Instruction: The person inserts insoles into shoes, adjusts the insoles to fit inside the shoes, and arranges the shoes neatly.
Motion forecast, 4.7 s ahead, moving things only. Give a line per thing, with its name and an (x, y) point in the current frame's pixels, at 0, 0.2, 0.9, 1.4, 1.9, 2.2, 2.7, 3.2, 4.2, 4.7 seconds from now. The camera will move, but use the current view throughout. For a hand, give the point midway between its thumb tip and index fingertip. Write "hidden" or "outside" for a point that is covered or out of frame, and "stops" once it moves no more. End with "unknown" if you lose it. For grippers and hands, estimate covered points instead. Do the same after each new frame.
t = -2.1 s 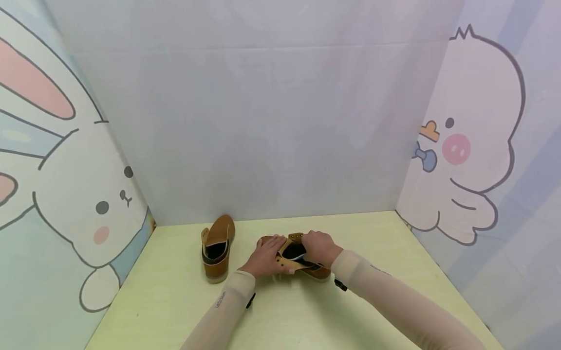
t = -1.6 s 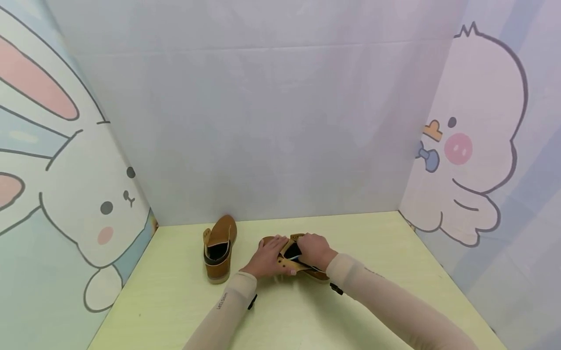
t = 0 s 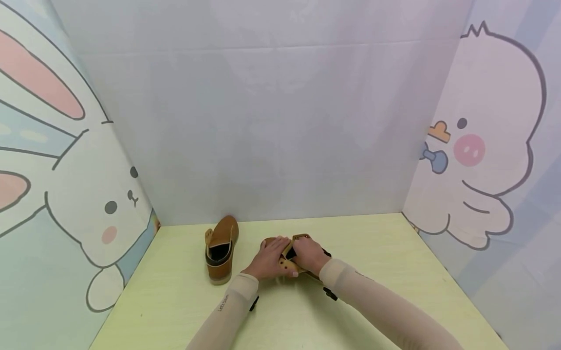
right hand: (293, 259) (292, 257) (293, 261) (294, 261) (291, 259) (295, 267) (303, 272) (306, 274) (316, 274) (319, 273)

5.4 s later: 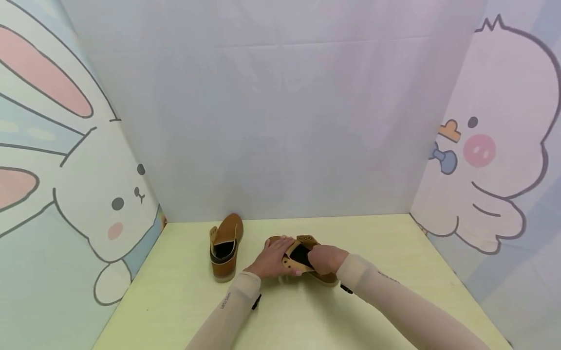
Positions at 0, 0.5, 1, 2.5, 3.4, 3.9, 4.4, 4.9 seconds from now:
right hand: (320, 272) (318, 272) (317, 272) (303, 275) (313, 273) (316, 273) unknown

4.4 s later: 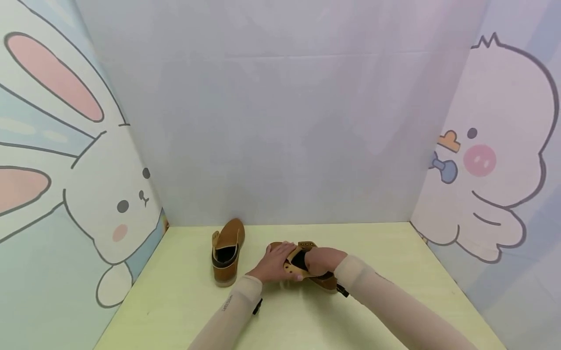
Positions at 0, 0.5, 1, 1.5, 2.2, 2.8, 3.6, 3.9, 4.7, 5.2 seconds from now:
black insole: (305, 262) (308, 264) (306, 263) (298, 262) (299, 262) (299, 265) (298, 264) (298, 264) (298, 262) (293, 259)
left hand: (300, 264) (302, 265) (291, 257) (279, 252) (286, 254) (286, 254) (290, 259) (290, 259) (287, 255) (289, 255)

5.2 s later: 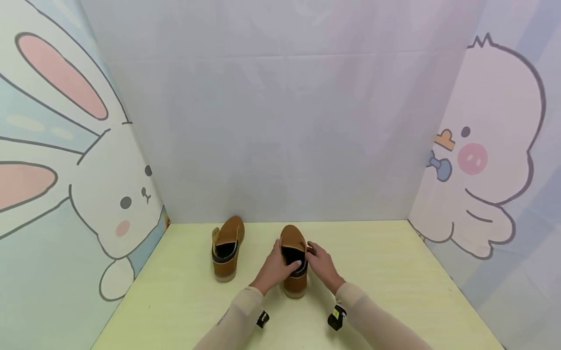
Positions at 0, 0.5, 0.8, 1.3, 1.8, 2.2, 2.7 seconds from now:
brown leather shoe: (294, 260) (283, 256) (283, 256) (280, 255) (264, 248) (260, 246) (259, 246)
black insole: (294, 256) (282, 253) (282, 252) (277, 249) (262, 240) (257, 237) (256, 238)
left hand: (289, 251) (280, 252) (280, 257) (275, 253) (261, 246) (256, 244) (255, 243)
right hand: (306, 250) (299, 254) (307, 259) (312, 264) (314, 266) stops

